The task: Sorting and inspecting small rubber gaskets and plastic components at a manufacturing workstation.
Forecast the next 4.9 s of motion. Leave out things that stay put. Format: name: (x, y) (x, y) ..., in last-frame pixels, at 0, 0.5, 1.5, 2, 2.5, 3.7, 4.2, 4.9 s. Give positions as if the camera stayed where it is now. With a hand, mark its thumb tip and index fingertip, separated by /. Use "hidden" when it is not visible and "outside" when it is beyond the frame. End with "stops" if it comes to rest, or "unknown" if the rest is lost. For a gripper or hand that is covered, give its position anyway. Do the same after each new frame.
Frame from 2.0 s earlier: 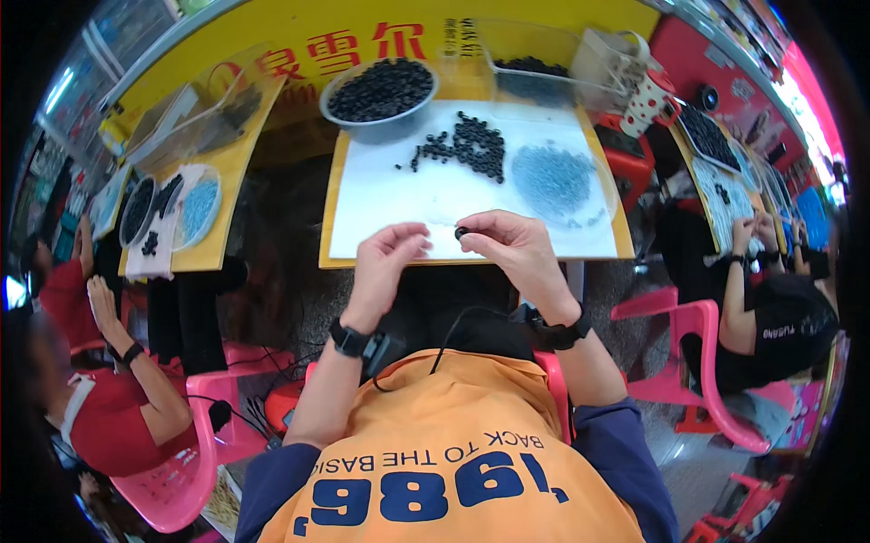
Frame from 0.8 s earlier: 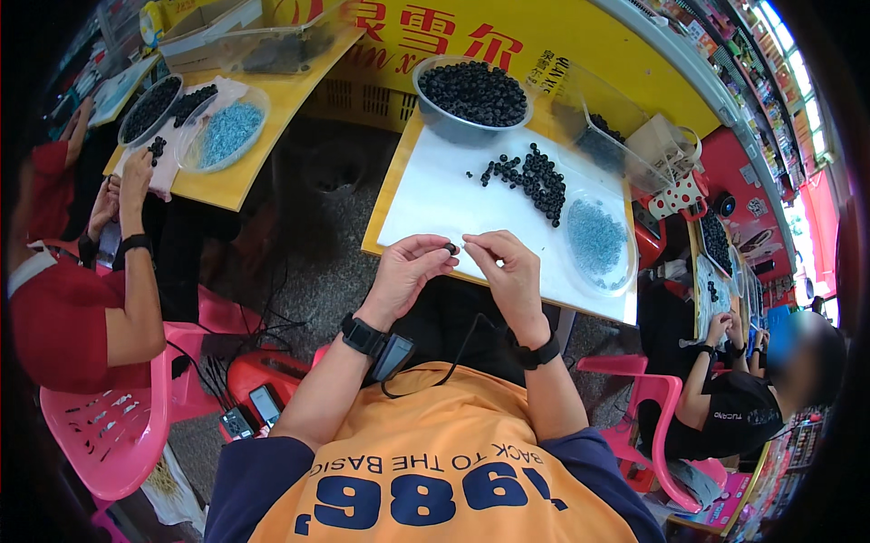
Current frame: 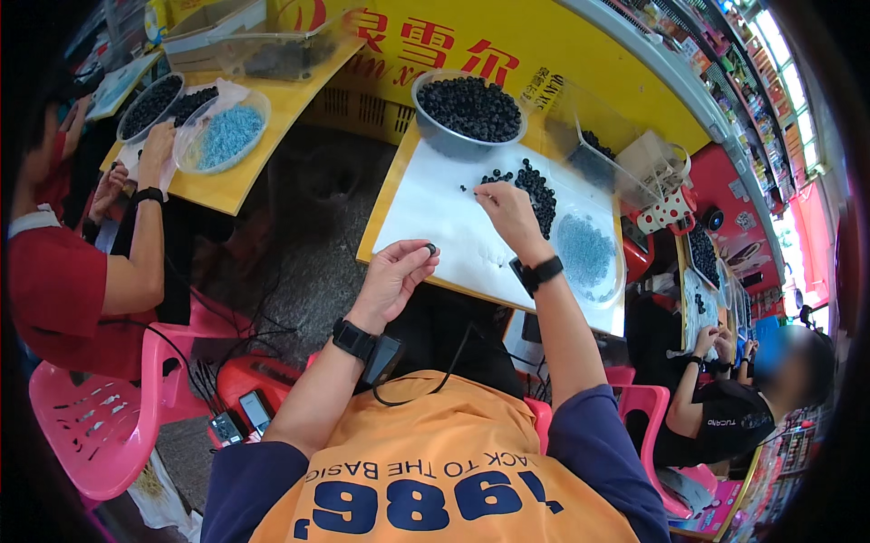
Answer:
black round plastic cap: (431, 250) (429, 246) (438, 260) (443, 271) (443, 286) (453, 289) stops
left hand: (423, 248)/(427, 239) (419, 248)/(423, 237) (429, 259)/(436, 246) (434, 267)/(441, 254) (436, 280)/(444, 265) (443, 283)/(452, 284) (441, 279)/(448, 284) (441, 278)/(445, 280)
right hand: (479, 197)/(477, 188) (453, 207)/(449, 199) (445, 270)/(448, 266) (446, 279)/(447, 255) (442, 294)/(442, 272) stops

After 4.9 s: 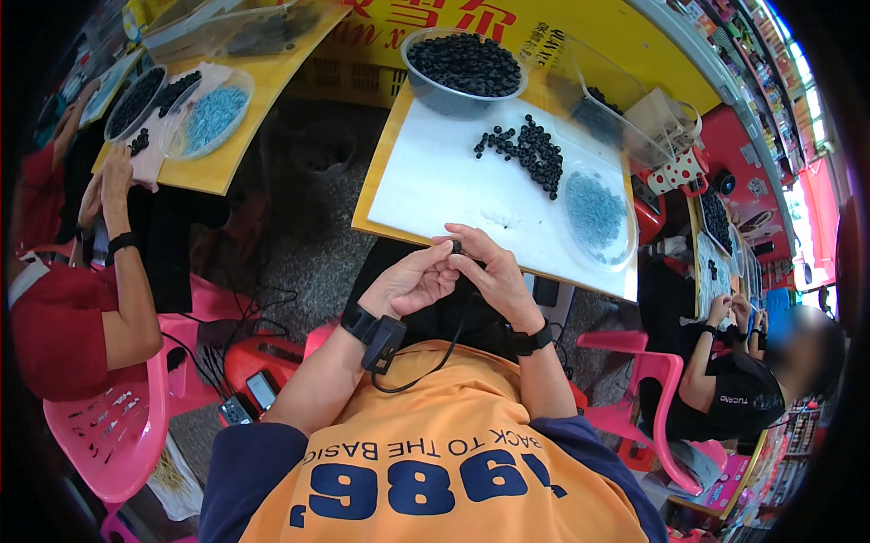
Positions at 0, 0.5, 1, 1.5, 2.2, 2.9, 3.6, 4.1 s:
black round plastic cap: (455, 247) (455, 251) (457, 250) (458, 246) (459, 243) (462, 259) (457, 265) hidden
left hand: (443, 242)/(448, 244) (446, 243)/(453, 237) (448, 245)/(454, 236) (444, 240)/(454, 236) (446, 241)/(452, 234) (450, 251)/(458, 238) (451, 261)/(460, 250) (449, 250)/(464, 250)
right hand: (451, 258)/(446, 237) (457, 259)/(455, 236) (464, 251)/(462, 246) (471, 246)/(464, 239) (466, 249)/(462, 241) (460, 270)/(456, 242) (454, 277)/(450, 253) (521, 213)/(512, 201)

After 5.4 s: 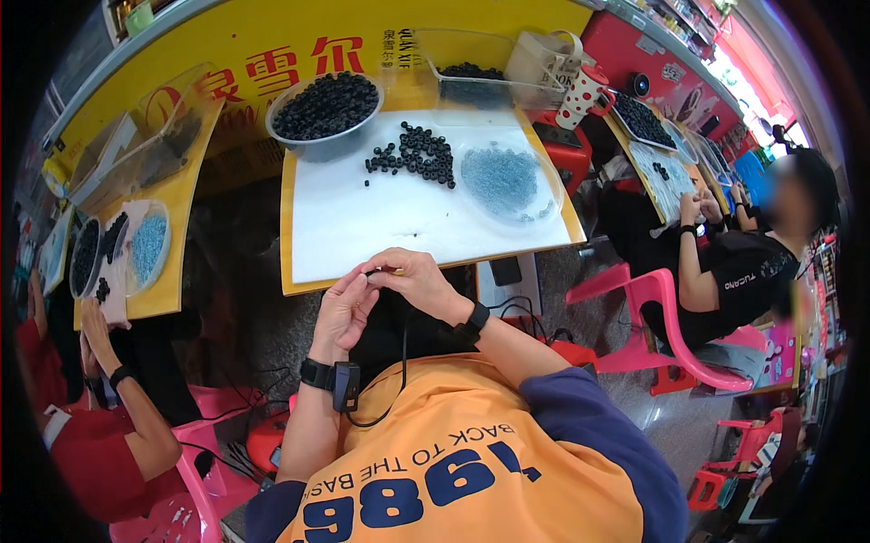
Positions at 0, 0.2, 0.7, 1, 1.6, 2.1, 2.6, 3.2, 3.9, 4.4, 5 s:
black round plastic cap: (368, 274) (365, 272) (349, 270) (351, 270) (355, 275) (353, 275) (359, 274) (374, 275) (363, 270) stops
small black plastic insert: hidden hidden hidden (413, 223) (413, 223) (413, 223) (413, 223) (413, 223) (389, 249) (372, 268) hidden
right hand: (374, 276)/(366, 266) (370, 277)/(363, 269) (406, 224)/(404, 215) (525, 194)/(524, 191) (541, 193)/(542, 191) (547, 195)/(551, 195) (536, 188)/(536, 184) (380, 278)/(378, 268) (418, 223)/(411, 212) (376, 269)/(374, 265) (375, 276)/(377, 267)

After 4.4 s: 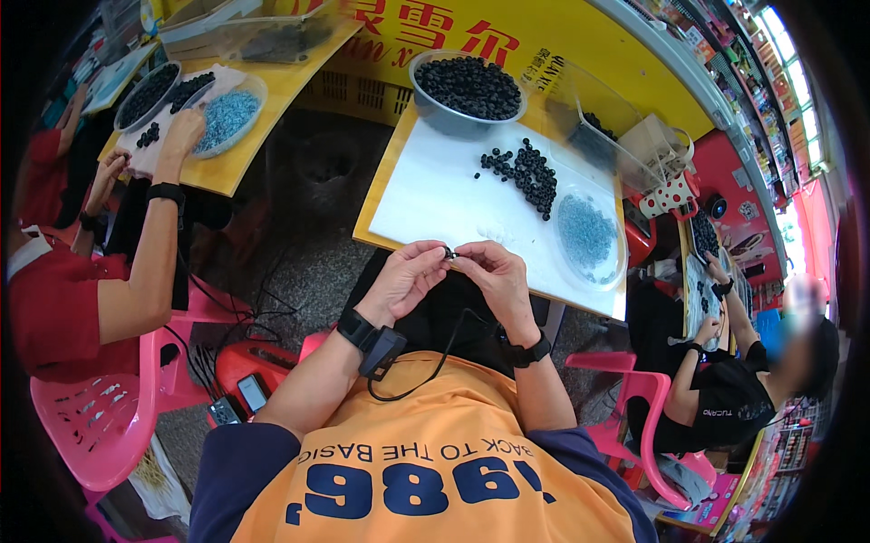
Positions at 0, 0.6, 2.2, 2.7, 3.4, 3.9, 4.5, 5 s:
black round plastic cap: hidden hidden hidden hidden (469, 163) (463, 208) (449, 245) (483, 248)
bunch of small black inserts: (498, 163) (498, 163) hidden (493, 194) stops
left hand: (434, 248)/(440, 242) (442, 254)/(449, 243) (427, 251)/(444, 250) (419, 221)/(430, 216) (476, 172)/(475, 164) (457, 201)/(463, 197) (443, 240)/(447, 231) (478, 245)/(484, 237)
right hand: (458, 259)/(457, 253) (456, 264)/(461, 257) (459, 173)/(482, 153) (468, 229)/(475, 196) (620, 296)/(621, 288) (601, 261)/(603, 255) (602, 268)/(603, 262) (604, 255)/(604, 253)

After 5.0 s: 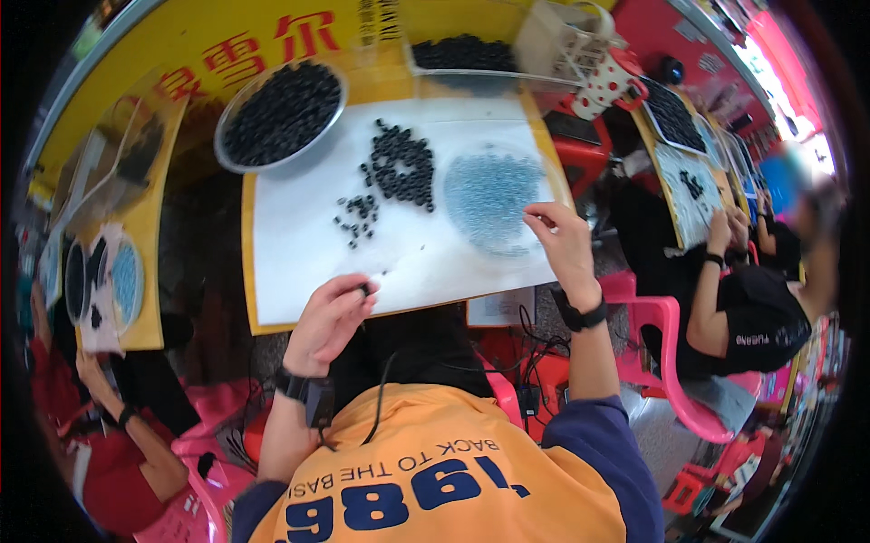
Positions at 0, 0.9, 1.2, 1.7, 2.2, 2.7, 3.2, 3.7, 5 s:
black round plastic cap: (364, 289) (376, 304) (375, 307) (355, 291) (350, 291) (354, 286) (351, 300) (379, 335) hidden
small black plastic insert: hidden hidden hidden hidden hidden (365, 285) (355, 303) hidden hidden
left hand: (355, 290)/(363, 274) (365, 308)/(372, 290) (365, 313)/(371, 297) (341, 295)/(349, 281) (335, 295)/(342, 282) (339, 289)/(344, 275) (344, 303)/(345, 285) (370, 332)/(370, 303) (342, 299)/(354, 289)
right hand: (528, 217)/(528, 211) (385, 301)/(382, 293) (380, 307)/(380, 298) (393, 257)/(386, 232) (386, 236)/(383, 224) (372, 288)/(366, 276) (361, 308)/(359, 296) (380, 348)/(365, 325) (372, 198)/(374, 195)

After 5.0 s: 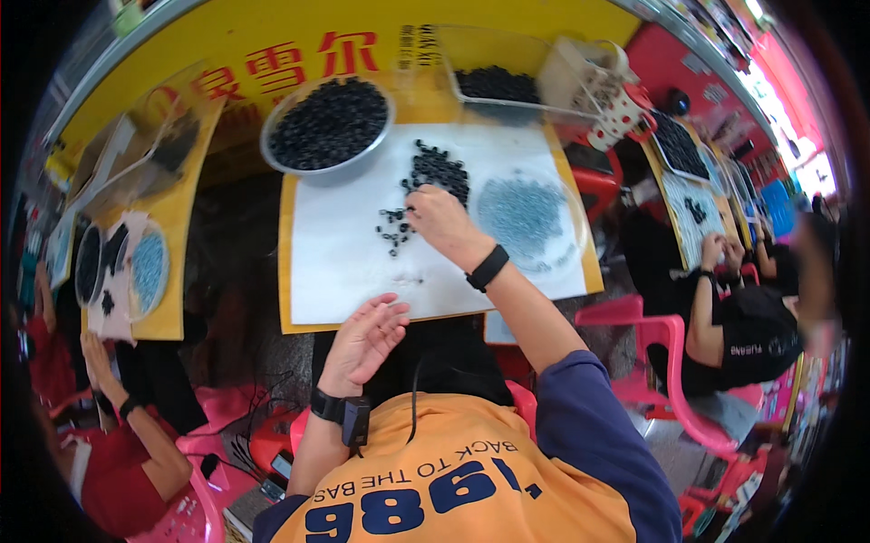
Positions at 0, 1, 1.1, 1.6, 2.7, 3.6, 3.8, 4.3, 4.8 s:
left hand: (379, 304)/(389, 296) (399, 307)/(401, 297) (399, 308)/(401, 297) (397, 308)/(401, 300) (399, 311)/(402, 301) (424, 286)/(426, 275) (423, 283)/(428, 278) (421, 284)/(422, 283) (415, 286)/(418, 284)
right hand: (410, 213)/(412, 210) (562, 236)/(562, 232) (564, 240)/(563, 235) (561, 228)/(561, 224) (576, 228)/(577, 222) (439, 283)/(436, 273) (438, 283)/(433, 272) (433, 288)/(432, 278) (428, 291)/(424, 281)

